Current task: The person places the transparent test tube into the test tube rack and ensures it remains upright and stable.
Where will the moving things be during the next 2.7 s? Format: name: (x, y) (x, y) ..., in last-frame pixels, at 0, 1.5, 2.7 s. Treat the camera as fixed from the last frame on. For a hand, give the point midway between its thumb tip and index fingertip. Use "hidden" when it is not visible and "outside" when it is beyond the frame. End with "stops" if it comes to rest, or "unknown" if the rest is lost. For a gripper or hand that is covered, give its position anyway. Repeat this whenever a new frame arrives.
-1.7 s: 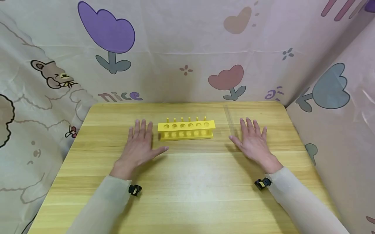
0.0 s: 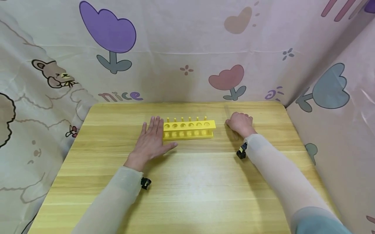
transparent test tube: (228, 116) (232, 107) (192, 113)
right hand: (228, 125) (224, 115) (188, 120)

